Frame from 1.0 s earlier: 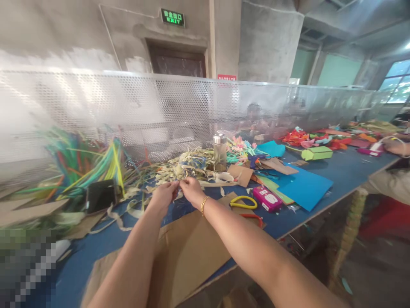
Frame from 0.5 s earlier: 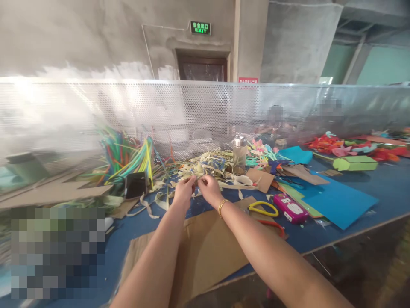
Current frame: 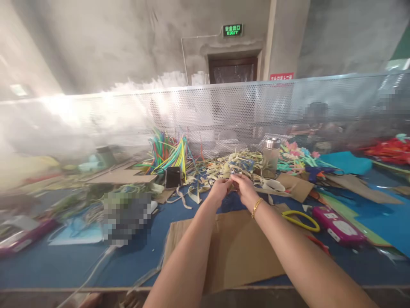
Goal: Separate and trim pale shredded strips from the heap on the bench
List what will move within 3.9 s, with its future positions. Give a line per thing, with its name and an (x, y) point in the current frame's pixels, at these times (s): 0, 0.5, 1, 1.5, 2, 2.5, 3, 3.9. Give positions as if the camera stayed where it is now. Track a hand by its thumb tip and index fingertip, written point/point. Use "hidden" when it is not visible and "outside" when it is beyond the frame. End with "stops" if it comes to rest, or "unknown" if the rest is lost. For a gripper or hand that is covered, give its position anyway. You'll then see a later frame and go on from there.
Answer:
thin pale strip: (229, 179) (231, 178) (233, 177) (233, 178) (233, 177) (229, 178) (230, 178) (212, 171)
left hand: (236, 179)/(230, 186) (233, 181)/(231, 186) (236, 181)/(233, 187) (238, 181)/(231, 189) (237, 179)/(231, 185) (232, 176)/(227, 181) (232, 176)/(227, 181) (213, 167)/(210, 171)

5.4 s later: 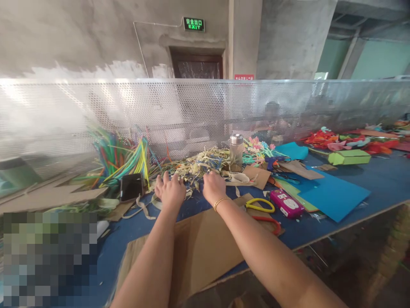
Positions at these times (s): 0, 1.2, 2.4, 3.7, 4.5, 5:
wide pale husk leaf: hidden (177, 171) (179, 172) (197, 171) (183, 172) (201, 171)
left hand: (181, 180)/(179, 175) (192, 175)/(189, 170) (153, 171)/(162, 172) (203, 181)/(200, 195) unknown
right hand: (208, 184)/(207, 182) (193, 182)/(198, 187) (202, 180)/(201, 182) (201, 173)/(200, 178) (188, 185)/(190, 192) (200, 176)/(198, 178)

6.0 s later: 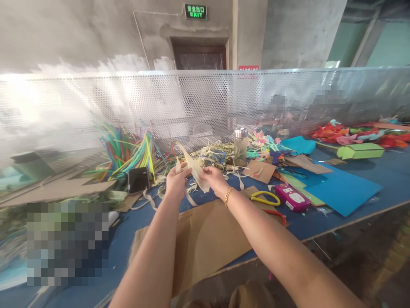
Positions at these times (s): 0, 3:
wide pale husk leaf: (195, 169) (191, 161)
left hand: (193, 169)/(187, 165) (180, 161)/(184, 163)
right hand: (199, 175)/(200, 173) (191, 166)/(196, 161)

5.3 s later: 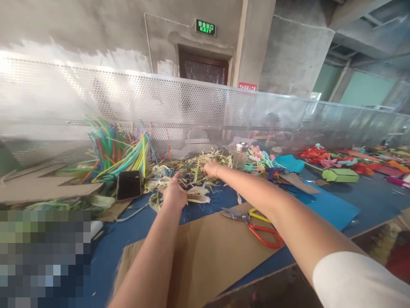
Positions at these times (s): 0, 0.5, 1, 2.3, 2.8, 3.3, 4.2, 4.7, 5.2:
short pale strip: hidden (196, 153) (190, 176) hidden hidden hidden hidden hidden hidden
long pale husk strip: hidden hidden hidden hidden (203, 152) (195, 182) (196, 189) (209, 188) (200, 183)
left hand: (179, 174)/(181, 172) (173, 174)/(175, 173) (190, 172)/(186, 178) (161, 178)/(164, 177) (184, 174)/(191, 172) (190, 171)/(196, 172) (186, 172)/(185, 176) (160, 175)/(162, 177) (202, 179)/(203, 180)
right hand: (208, 178)/(204, 177) (200, 159)/(199, 160) (194, 180)/(194, 180) (197, 183)/(196, 182) (213, 156)/(214, 158) (196, 186)/(200, 186) (195, 191)/(202, 197) (221, 196)/(226, 202) (204, 190)/(207, 199)

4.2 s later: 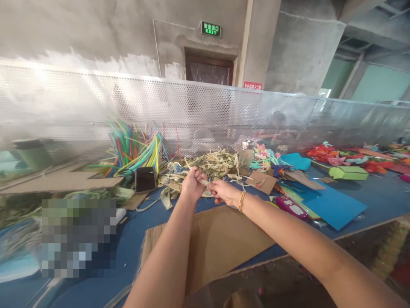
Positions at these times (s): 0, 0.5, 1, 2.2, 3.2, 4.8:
long pale husk strip: (205, 182) (217, 181) (209, 177) (188, 171) (182, 170) hidden
heap of pale shredded strips: (211, 163) (211, 163) (211, 163) (211, 163) (211, 163) (198, 161)
left hand: (196, 167)/(196, 171) (173, 170)/(175, 171) (210, 173)/(211, 174) (200, 169)/(198, 171) (188, 172)/(191, 170) (186, 170)/(190, 171)
right hand: (204, 184)/(210, 190) (228, 189)/(233, 194) (213, 184)/(216, 191) (224, 171)/(225, 173) unknown

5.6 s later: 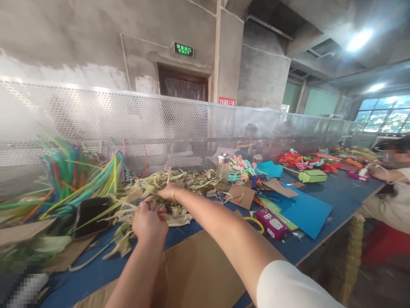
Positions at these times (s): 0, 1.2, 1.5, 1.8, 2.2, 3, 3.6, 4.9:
heap of pale shredded strips: (165, 187) (153, 192) stops
curved pale green strip: hidden hidden hidden (183, 165) (177, 175) hidden hidden hidden
left hand: (148, 200)/(152, 200) (142, 200)/(148, 199) (146, 199)/(152, 198) (151, 198)/(157, 197) (163, 198)/(168, 193) (158, 200)/(159, 198) (154, 200)/(155, 200) (153, 189)/(162, 190)
right hand: (153, 194)/(165, 186) (181, 174)/(180, 172) (180, 176)/(182, 176) (183, 165)/(184, 168) (182, 179)/(183, 180) (178, 175)/(177, 176) (173, 184)/(172, 186) (178, 198)/(181, 202)

